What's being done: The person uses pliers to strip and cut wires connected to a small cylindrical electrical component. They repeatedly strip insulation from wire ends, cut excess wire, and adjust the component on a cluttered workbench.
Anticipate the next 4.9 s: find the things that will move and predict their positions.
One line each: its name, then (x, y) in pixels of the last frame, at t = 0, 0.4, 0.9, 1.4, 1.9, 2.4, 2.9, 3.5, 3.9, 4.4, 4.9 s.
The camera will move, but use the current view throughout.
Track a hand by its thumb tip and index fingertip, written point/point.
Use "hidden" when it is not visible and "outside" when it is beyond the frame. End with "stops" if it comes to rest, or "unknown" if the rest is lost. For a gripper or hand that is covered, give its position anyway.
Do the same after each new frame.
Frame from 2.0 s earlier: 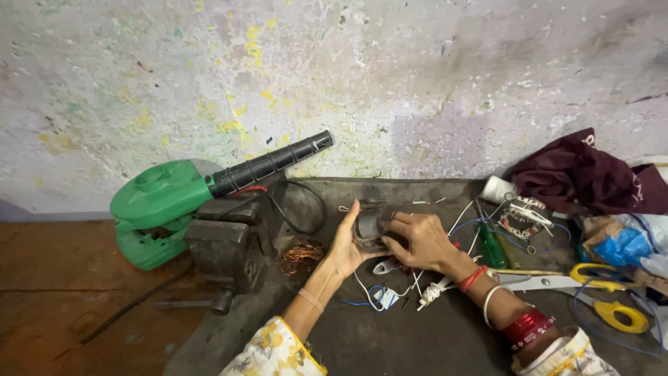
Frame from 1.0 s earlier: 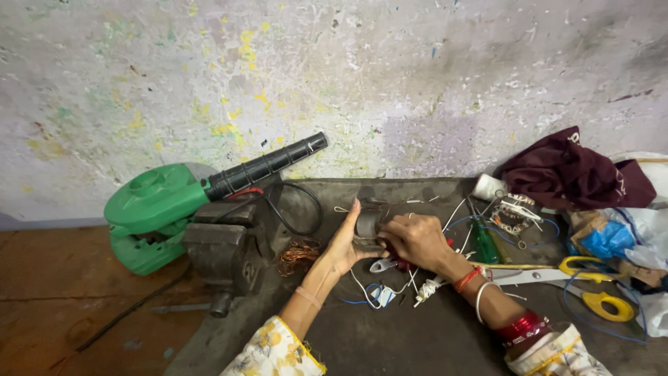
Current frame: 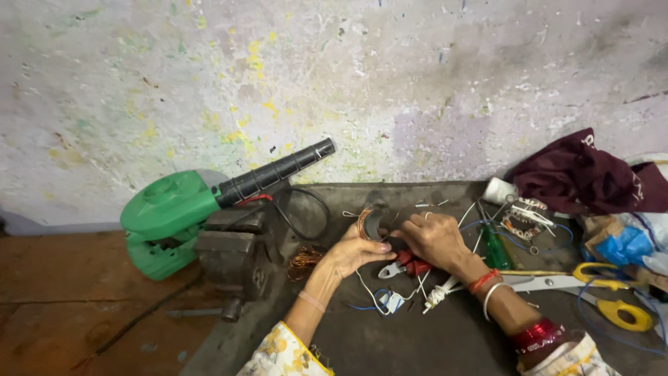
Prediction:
grey metal motor stator with copper winding: (374, 223) (377, 225) (377, 224) (375, 223) (361, 217) (358, 221) (344, 212) (358, 220) (366, 221) (366, 209) (375, 215)
red-handled cutting pliers: (408, 263) (408, 263) (408, 263) (408, 263) (414, 256) (411, 258) (416, 218) (399, 227) (398, 230) (401, 230) (407, 233)
left hand: (383, 248)/(384, 216) (388, 259)/(389, 218) (386, 256)/(390, 218) (381, 251)/(384, 219) (337, 198)/(368, 208) (340, 204)/(366, 207) (313, 199)/(347, 195) (335, 202)/(365, 200) (357, 214)/(373, 206) (384, 234)/(379, 210) (377, 250)/(386, 206)
right hand: (398, 233)/(410, 233) (398, 235)/(412, 232) (400, 235)/(411, 232) (404, 234)/(411, 217) (420, 276)/(411, 244) (433, 266)/(420, 241) (425, 228)/(421, 209) (416, 238)/(403, 202) (416, 239)/(402, 205) (413, 241)/(411, 224) (418, 247)/(408, 235)

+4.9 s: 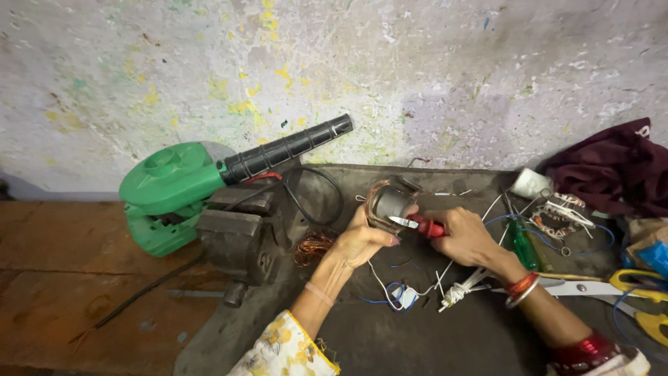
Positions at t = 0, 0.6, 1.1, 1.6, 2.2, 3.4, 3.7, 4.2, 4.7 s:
grey metal motor stator with copper winding: (390, 204) (392, 212) (378, 210) (365, 210) (378, 217) (374, 218) (367, 213) (373, 214) (380, 218)
left hand: (390, 242)/(403, 195) (381, 220)/(395, 184) (367, 197)/(381, 182) (370, 192)/(366, 178) (368, 191)/(382, 183) (372, 195)/(378, 186) (343, 189)/(364, 179) (350, 186)/(372, 178) (360, 190)/(385, 184)
right hand: (435, 241)/(425, 227) (429, 250)/(415, 229) (429, 240)/(422, 216) (431, 239)/(418, 207) (395, 238)/(394, 224) (400, 238)/(400, 225) (401, 234)/(408, 231) (409, 225)/(410, 216) (404, 234)/(405, 228)

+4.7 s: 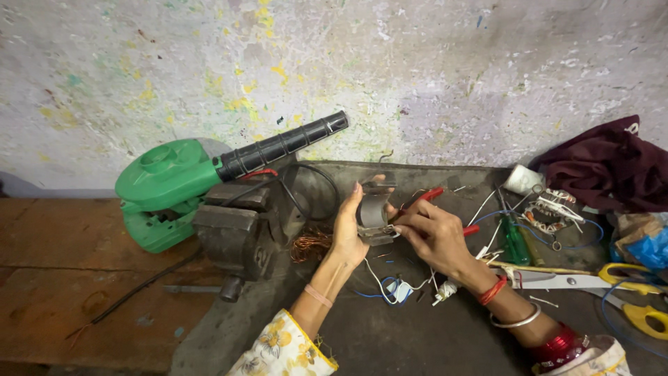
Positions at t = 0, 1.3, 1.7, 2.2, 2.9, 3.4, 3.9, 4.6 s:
grey metal motor stator with copper winding: (375, 212) (367, 211) (344, 200) (342, 199) (353, 204) (344, 199) (349, 201) (355, 206)
red-handled cutting pliers: (426, 214) (426, 214) (426, 214) (418, 224) (419, 225) (423, 223) (409, 219) (407, 220)
left hand: (355, 185)/(379, 179) (351, 184)/(370, 176) (317, 178)/(348, 166) (318, 181)/(351, 174) (327, 182)/(363, 177) (333, 190)/(345, 177) (339, 207)/(359, 177) (344, 209)/(363, 177)
right hand: (399, 228)/(400, 221) (404, 240)/(408, 233) (404, 260)/(407, 221) (430, 251)/(417, 198) (440, 239)/(414, 203) (439, 232)/(432, 204) (417, 225)/(408, 201) (414, 229)/(408, 194)

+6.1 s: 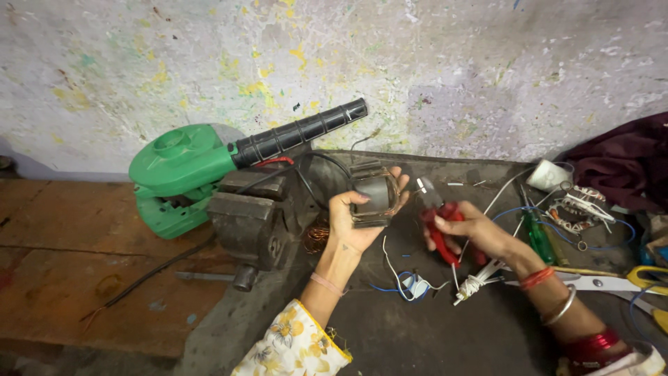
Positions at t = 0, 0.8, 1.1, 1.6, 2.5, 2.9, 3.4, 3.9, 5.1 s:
grey metal motor stator with copper winding: (373, 195) (371, 194) (377, 197) (412, 215) (368, 200) (394, 207) stops
red-handled cutting pliers: (439, 217) (468, 191) (452, 217) (475, 223) stops
thin copper wire strand: hidden hidden hidden hidden (492, 172) (433, 198) (453, 193) (427, 262) (465, 197)
left hand: (360, 199)/(389, 172) (350, 197)/(376, 173) (358, 201)/(384, 174) (390, 222)/(405, 188) (356, 197)/(363, 181) (376, 208)/(382, 191) (381, 209)/(387, 194) (376, 210)/(385, 193) (374, 209)/(365, 163)
right hand: (434, 219)/(432, 239) (471, 198)/(472, 181) (462, 227)/(455, 192) (428, 212)/(432, 187) (498, 178)/(492, 177) (449, 207)/(447, 191) (470, 191)/(469, 182) (441, 231)/(428, 217) (484, 182)/(480, 176)

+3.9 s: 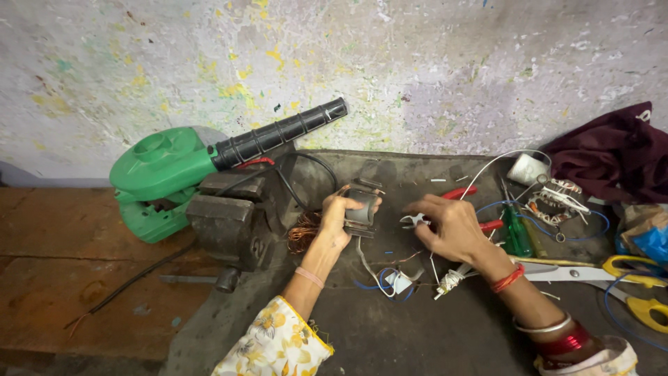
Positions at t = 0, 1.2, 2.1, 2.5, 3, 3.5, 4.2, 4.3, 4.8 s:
grey metal motor stator with copper winding: (361, 208) (363, 206) (371, 205) (376, 204) stops
thin copper wire strand: (409, 256) (446, 191) (415, 189) (430, 199) (438, 203) (424, 200) (394, 199) (389, 197) (381, 206)
left hand: (360, 206)/(369, 189) (358, 205)/(348, 160) (384, 188)/(390, 185) (401, 210)/(412, 220) (403, 230)/(409, 234) (381, 209)/(386, 205) (379, 194)/(377, 192) (374, 188)/(379, 188) (372, 183)/(372, 175)
right hand: (422, 225)/(410, 211) (464, 176)/(461, 170) (446, 185)/(446, 176) (452, 183)/(453, 173) (462, 185)/(460, 176) (456, 188)/(459, 180) (403, 210)/(404, 203) (398, 213)/(402, 206) (396, 220)/(398, 212)

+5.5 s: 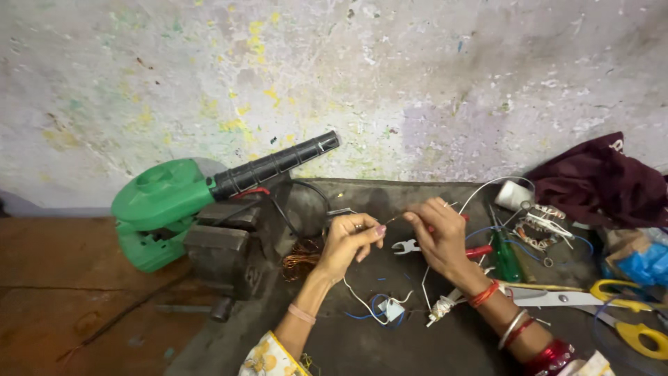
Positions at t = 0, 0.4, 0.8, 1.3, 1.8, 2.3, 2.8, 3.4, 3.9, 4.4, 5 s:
thin copper wire strand: (394, 218) (372, 187) (368, 230) (379, 250) (398, 227) (387, 236) (386, 233) (370, 237) (399, 229) (394, 226) (394, 234)
left hand: (379, 228)/(382, 234) (344, 204)/(352, 214) (335, 199)/(342, 204) (380, 224)/(377, 224) (370, 212)/(380, 243) (345, 204)/(382, 219) (342, 202)/(371, 216) (357, 209)/(361, 206) (382, 221)/(385, 234) (368, 223)/(386, 216) (388, 244)/(391, 228)
right hand: (409, 214)/(409, 207) (414, 213)/(408, 200) (383, 262)/(397, 261) (375, 283)/(387, 282) (420, 213)/(427, 216) (387, 251)/(393, 250) (393, 244)/(405, 252) (381, 257)/(384, 251) (416, 220)/(421, 216) (397, 238)/(397, 231) (401, 241)/(405, 238)

